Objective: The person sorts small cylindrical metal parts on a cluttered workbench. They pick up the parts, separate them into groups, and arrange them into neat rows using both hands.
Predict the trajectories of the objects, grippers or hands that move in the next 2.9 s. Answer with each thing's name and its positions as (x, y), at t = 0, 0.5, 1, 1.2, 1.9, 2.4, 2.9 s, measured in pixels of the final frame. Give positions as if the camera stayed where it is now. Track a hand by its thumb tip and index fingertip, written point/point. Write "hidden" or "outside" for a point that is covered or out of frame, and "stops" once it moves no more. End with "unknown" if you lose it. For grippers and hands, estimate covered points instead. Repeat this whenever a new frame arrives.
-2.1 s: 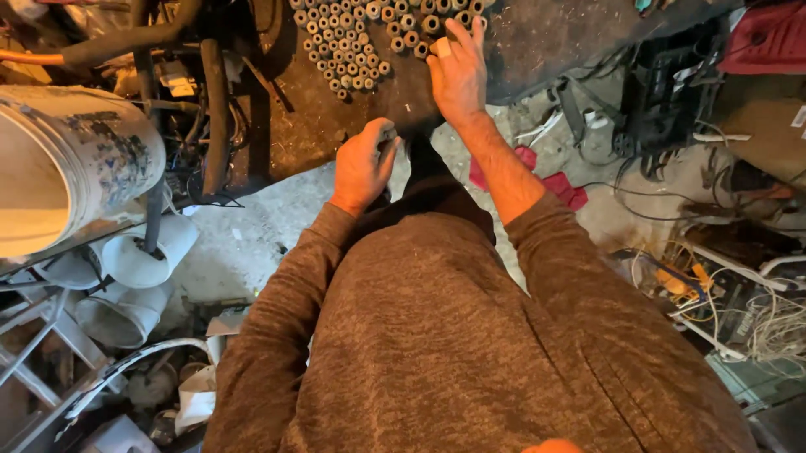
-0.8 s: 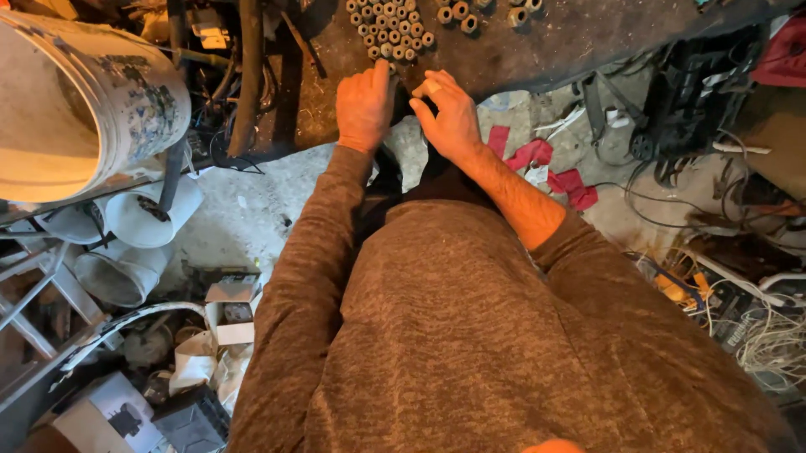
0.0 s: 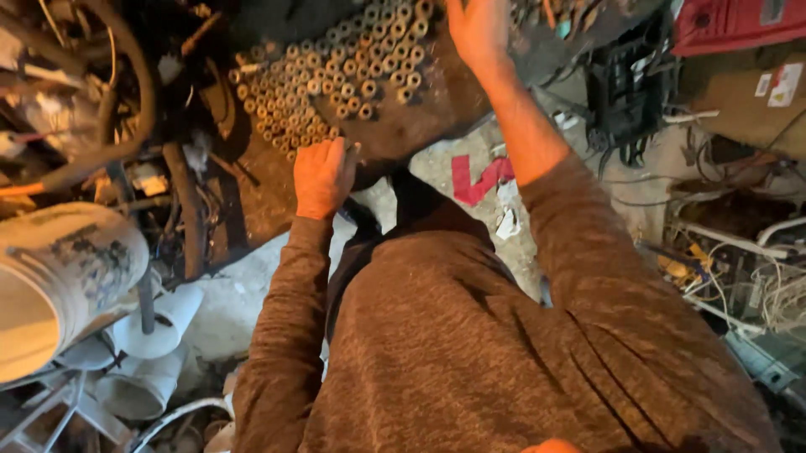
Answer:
left hand: (355, 146)/(343, 152) (398, 63)/(387, 62) outside outside outside outside outside

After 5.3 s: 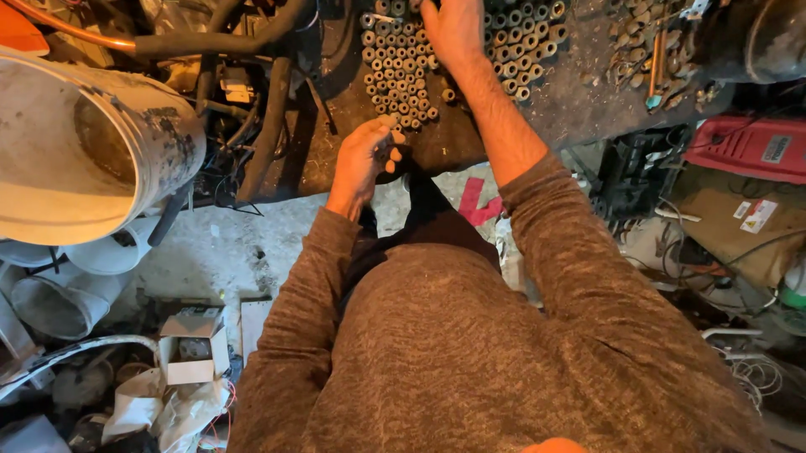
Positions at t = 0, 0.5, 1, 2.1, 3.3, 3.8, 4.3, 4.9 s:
handful of metal nuts: (383, 147) (380, 143) (382, 128) (414, 173) (400, 193) (397, 188) hidden hidden
small brass flare nut: hidden hidden hidden hidden hidden hidden (399, 136) (425, 163)
left hand: (382, 128)/(395, 121) (378, 127)/(394, 117) (365, 111)/(389, 100) (423, 153)/(430, 152) (404, 177)/(411, 173) (399, 172)/(404, 170) (390, 139)/(400, 129) (414, 157)/(425, 160)

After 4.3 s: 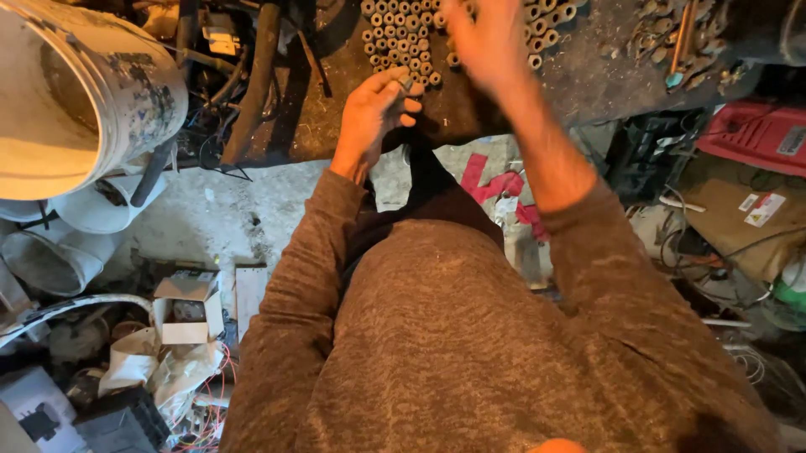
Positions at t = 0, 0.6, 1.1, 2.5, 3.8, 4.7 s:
small brass flare nut: (405, 83) (431, 113) (442, 103) (451, 84) (458, 79) hidden
left hand: (395, 85)/(407, 76) (420, 107)/(431, 112) (414, 144)/(417, 134) (419, 147)/(420, 127) (419, 144)/(416, 132) (447, 118)/(458, 101)

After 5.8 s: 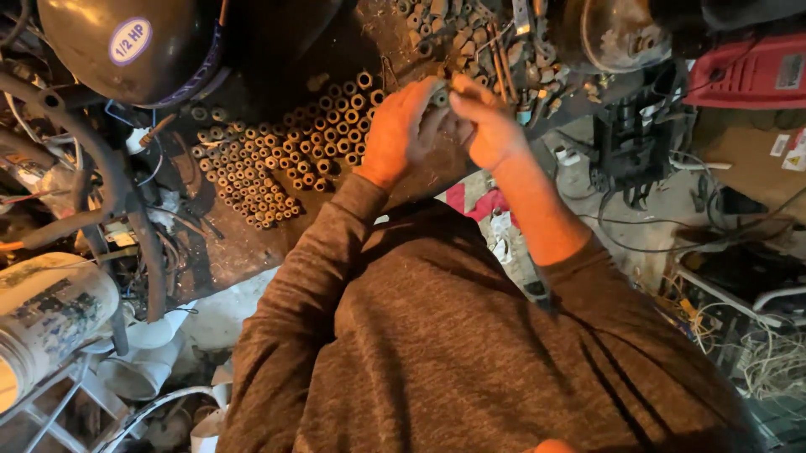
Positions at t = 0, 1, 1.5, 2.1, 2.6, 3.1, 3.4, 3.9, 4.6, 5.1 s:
large brass hex nut: hidden (396, 91) (294, 179) (291, 211) (311, 245) (325, 143) (322, 148) hidden hidden hidden
left hand: (441, 115)/(437, 80) (239, 206)/(217, 197) (238, 205)/(220, 197) (271, 240)/(246, 215) (314, 254)/(300, 239) (316, 268)/(305, 253) (306, 265)/(296, 254) (315, 250)/(307, 238) (365, 130)/(360, 117) (393, 56)/(392, 47)
right hand: (459, 97)/(453, 76) (384, 98)/(392, 59) (309, 173)/(302, 164) (305, 205)/(293, 198) (316, 251)/(320, 228) (327, 158)/(321, 145) (331, 156)/(322, 139) (391, 127)/(397, 108) (410, 40)/outside (406, 59)/(409, 20)

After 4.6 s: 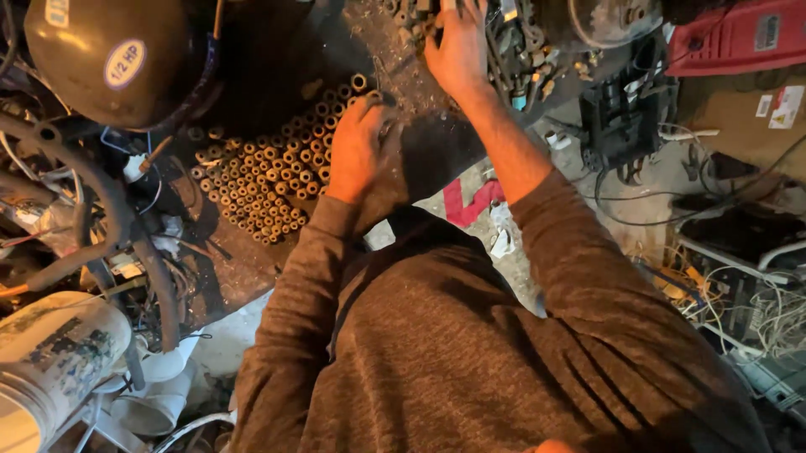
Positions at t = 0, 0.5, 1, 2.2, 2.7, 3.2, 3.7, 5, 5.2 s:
medium brass flare nut: hidden (411, 41) (394, 53) (357, 226) (354, 223) (359, 222) (351, 233) (332, 188) (327, 193)
large brass flare nut: hidden hidden (416, 34) (429, 137) (408, 124) (391, 132) stops
left hand: (398, 127)/(393, 113) (416, 50)/(413, 41) (387, 42)/(406, 48) (362, 232)/(362, 216) (360, 231)/(359, 212) (365, 229)/(357, 210) (355, 244)/(341, 220) (336, 203)/(326, 191) (321, 225)/(316, 225)
right hand: (429, 33)/outside (430, 52)/(434, 11) (413, 54)/(424, 22) (428, 142)/(439, 123) (410, 130)/(425, 106) (383, 199)/(390, 173) (355, 233)/(362, 212) (350, 188)/(353, 162) (345, 206)/(347, 187)

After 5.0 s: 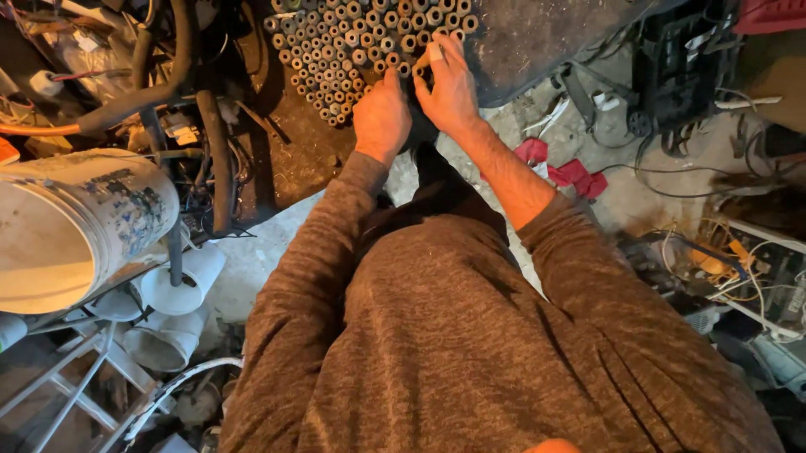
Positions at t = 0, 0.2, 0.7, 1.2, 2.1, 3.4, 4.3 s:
dark metal flare nut: hidden hidden hidden hidden outside (305, 55) (317, 60)
tarnished metal hex nut: hidden hidden hidden hidden outside (389, 15) (352, 28)
left hand: (402, 91)/(393, 76) (385, 110)/(379, 110) (380, 126)/(372, 121) (466, 58)/(462, 51) outside (293, 44)/(307, 36) (316, 59)/(324, 45)
right hand: (419, 77)/(431, 41) (413, 93)/(422, 66) (404, 74)/(409, 53) outside outside outside (352, 37)/(346, 13)

